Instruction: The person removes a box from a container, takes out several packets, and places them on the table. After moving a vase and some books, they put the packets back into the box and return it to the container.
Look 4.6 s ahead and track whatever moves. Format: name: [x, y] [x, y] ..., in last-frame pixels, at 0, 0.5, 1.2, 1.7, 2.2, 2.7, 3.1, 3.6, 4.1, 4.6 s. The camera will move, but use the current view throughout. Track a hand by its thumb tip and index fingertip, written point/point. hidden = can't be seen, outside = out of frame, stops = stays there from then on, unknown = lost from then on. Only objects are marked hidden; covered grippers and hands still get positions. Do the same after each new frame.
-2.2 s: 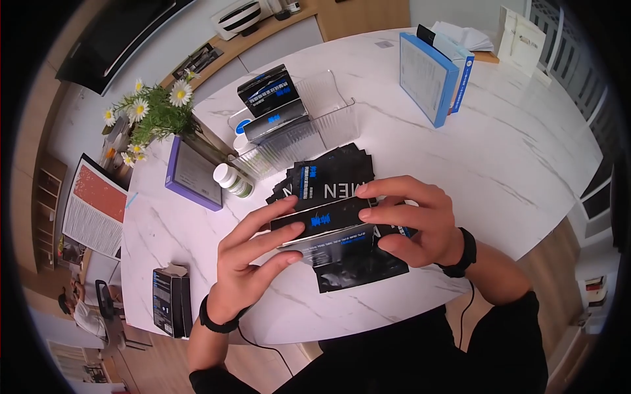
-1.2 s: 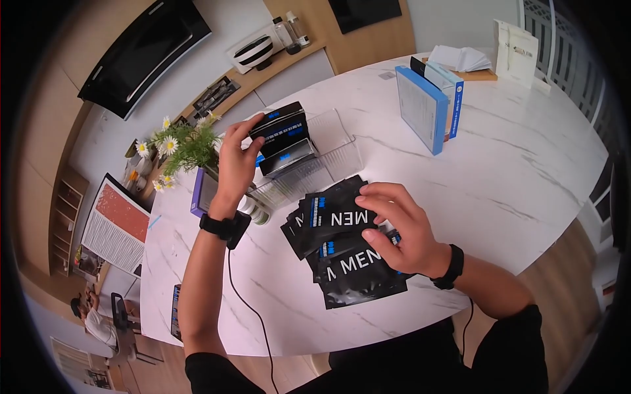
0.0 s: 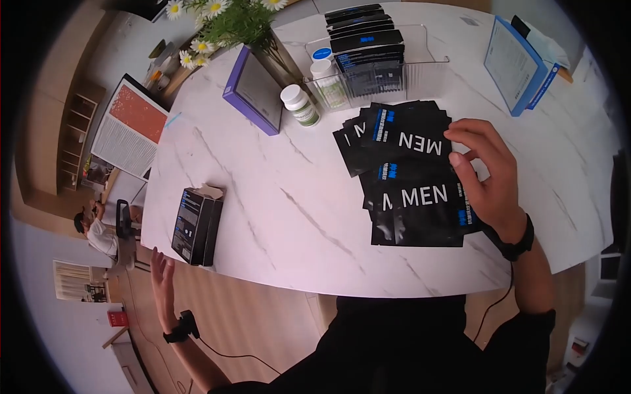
black MEN mask box: [189, 225] [205, 224] [190, 187] [351, 148] [358, 162] [355, 156] [368, 162] [366, 157] [356, 154] [355, 154]
black MEN mask packet: [429, 205] [436, 207] [438, 150] [469, 133] [450, 159] [415, 154] hidden hidden hidden hidden
black MEN mask packet: [409, 136] [409, 136] [409, 136] [409, 136] [409, 136] [409, 136] [409, 136] [447, 151] [454, 141] [469, 154]
left hand: [165, 260]/[154, 247] [180, 242]/[174, 231] [142, 211]/[146, 200] [296, 125]/[320, 127] [297, 137]/[322, 137] [286, 138]/[317, 136] [302, 141]/[332, 140] [301, 139]/[327, 136] [297, 137]/[324, 134] [294, 136]/[321, 133]
right hand: [457, 155]/[451, 137] [455, 201]/[455, 160] [479, 150]/[476, 141] [511, 119]/[508, 111] [484, 135]/[479, 126] [458, 174]/[455, 157] [457, 168]/[455, 162] [467, 166]/[469, 131] [480, 140]/[482, 118] [506, 125]/[502, 117]

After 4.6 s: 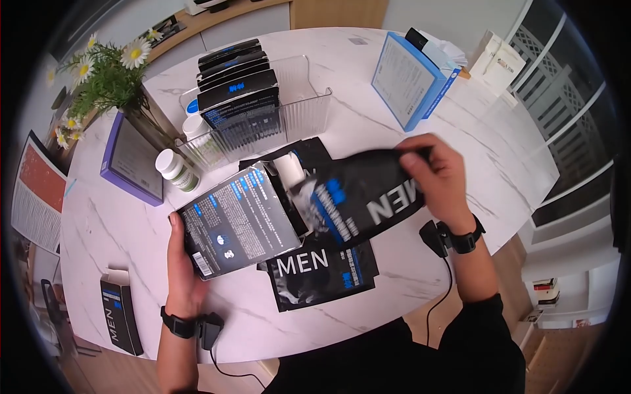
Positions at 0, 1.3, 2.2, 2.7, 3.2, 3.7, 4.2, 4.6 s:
black MEN mask box: [239, 222] [247, 225] [261, 232] [242, 218] [235, 214] [229, 211] [233, 216] [251, 237]
black MEN mask packet: [308, 158] [332, 184] [345, 208] hidden hidden hidden hidden hidden
black MEN mask packet: [319, 270] [319, 270] [319, 270] [319, 270] [327, 257] [330, 240] [361, 178] [353, 207]
left hand: [173, 215]/[201, 204] [183, 220]/[211, 207] [193, 228]/[220, 216] [177, 221]/[205, 206] unknown
right hand: [403, 157]/[397, 148] [354, 197]/[350, 156] [363, 194]/[355, 179] [352, 223]/[347, 197] [356, 218]/[361, 210] [356, 212]/[356, 198] [416, 145]/[406, 136] [385, 162]/[379, 158]

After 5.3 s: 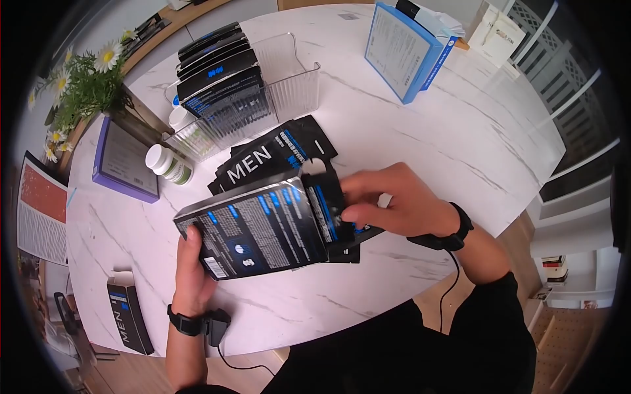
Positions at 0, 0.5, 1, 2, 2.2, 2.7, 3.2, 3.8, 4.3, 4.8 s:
black MEN mask box: [252, 230] [268, 241] [242, 216] [220, 204] [219, 204] [214, 202] [198, 197] [211, 208] [217, 204] [224, 208]
black MEN mask packet: [353, 239] [341, 234] [332, 230] [329, 230] [338, 241] [332, 240] [299, 174] [282, 181] stops
black MEN mask packet: hidden hidden hidden [276, 251] [276, 251] [276, 251] [276, 251] [303, 260] [307, 152] [331, 169]
left hand: [189, 225]/[216, 211] [198, 230]/[225, 215] [176, 218]/[204, 202] [160, 215]/[181, 196] [160, 214]/[181, 195] [153, 214]/[174, 195] [144, 213]/[167, 192] [156, 212]/[187, 197] [160, 209]/[191, 193] [166, 209]/[191, 197]
right hand: [345, 219]/[341, 205] [341, 240]/[349, 228] [339, 216]/[330, 188] [348, 233]/[335, 199] [356, 240]/[334, 214] [347, 209]/[347, 200] [308, 128]/[310, 111] [358, 265]/[341, 218] [371, 193]/[363, 136] [379, 153]/[369, 138]

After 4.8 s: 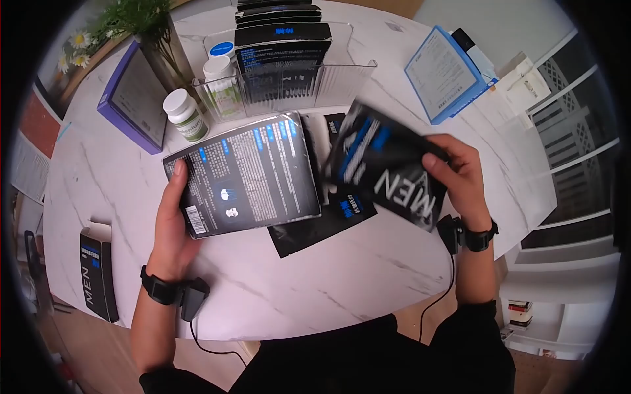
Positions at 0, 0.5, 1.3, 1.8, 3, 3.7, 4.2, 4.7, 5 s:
black MEN mask box: [245, 177] [259, 214] [259, 217] [270, 218] [248, 183] [246, 180] [244, 178] [244, 178] [242, 173]
black MEN mask packet: [337, 163] [337, 163] [337, 163] [337, 163] [377, 160] [361, 216] [355, 234] [359, 231] [359, 231]
black MEN mask packet: [386, 165] [389, 212] [396, 230] [377, 227] hidden hidden hidden hidden hidden
black MEN mask packet: [337, 136] [337, 136] [337, 136] [337, 136] [337, 136] [337, 136] [337, 136] [343, 148] [365, 134]
left hand: [178, 162]/[209, 156] [193, 170]/[221, 173] [200, 173]/[225, 179] [201, 178]/[231, 178] [174, 168]/[208, 156] [170, 162]/[208, 155] [172, 164]/[211, 157] [173, 164]/[209, 156] [170, 161]/[205, 151]
right hand: [420, 163]/[414, 147] [408, 191]/[397, 183] [412, 202]/[399, 195] [378, 210]/[367, 176] [377, 203]/[372, 173] [369, 228]/[365, 202] [364, 222]/[358, 187] [370, 189]/[367, 145] [401, 158]/[406, 139]

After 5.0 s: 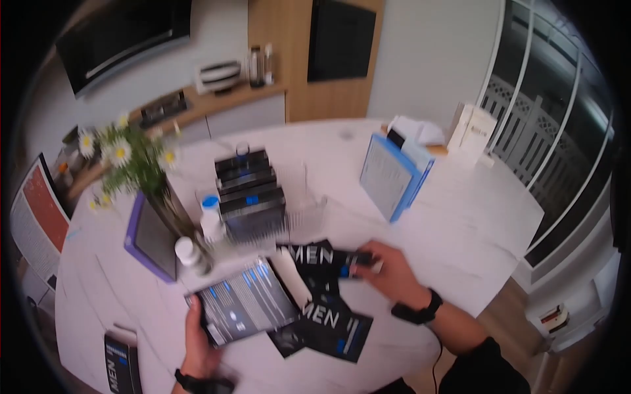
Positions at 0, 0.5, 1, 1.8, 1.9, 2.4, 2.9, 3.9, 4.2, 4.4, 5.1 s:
black MEN mask box: [244, 301] [239, 298] [262, 308] [234, 295] [233, 294] [248, 313] [226, 309] [230, 298] [231, 297] [235, 298] [266, 326]
black MEN mask packet: [331, 327] [331, 327] [331, 327] [324, 320] [331, 292] [343, 308] [305, 282] hidden hidden hidden hidden
black MEN mask packet: [323, 261] [352, 257] [338, 281] hidden hidden hidden hidden hidden hidden hidden hidden
black MEN mask packet: hidden hidden hidden hidden hidden hidden hidden [322, 289] [324, 274] [343, 262] [339, 318]
left hand: [191, 295]/[214, 286] [189, 294]/[211, 285] [207, 300]/[232, 295] [184, 292]/[208, 283] [183, 292]/[206, 283] [199, 295]/[220, 293] [176, 294]/[202, 286] [182, 294]/[207, 283] [183, 294]/[204, 283] [187, 293]/[207, 284] [211, 306]/[231, 302]
right hand: [356, 269]/[357, 254] [389, 241]/[387, 233] [367, 265]/[363, 255] [344, 314]/[348, 300] [350, 285]/[352, 275] [359, 283]/[354, 279] [359, 276]/[345, 256] [347, 295]/[343, 269] [358, 270]/[357, 253] [374, 257]/[371, 246] [338, 321]/[327, 283]

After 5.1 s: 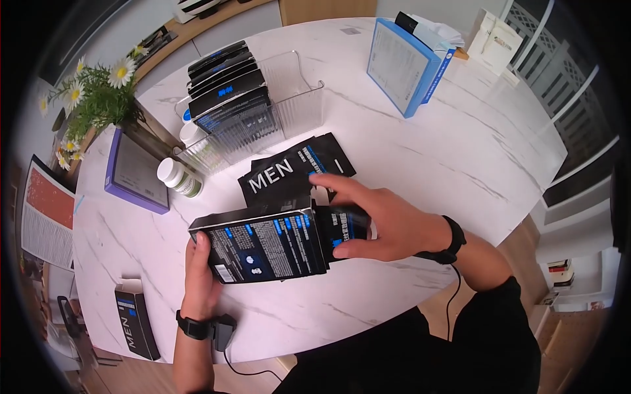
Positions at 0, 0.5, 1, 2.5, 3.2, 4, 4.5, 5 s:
black MEN mask box: [259, 244] [259, 251] [291, 253] [357, 218] [374, 227] [213, 98] [217, 74] [236, 90]
left hand: [193, 229]/[219, 220] [187, 237]/[216, 221] [205, 225]/[239, 212] [318, 231]/[308, 185] [330, 226]/[326, 189] [138, 115]/[121, 79] [164, 92]/[159, 50] [196, 95]/[198, 52]
right hand: [340, 236]/[323, 183] [345, 240]/[345, 231] [358, 251]/[373, 236] [385, 215]/[396, 166] [397, 209]/[399, 188] [399, 174]/[397, 148] [391, 175]/[387, 159] [378, 178]/[370, 168]

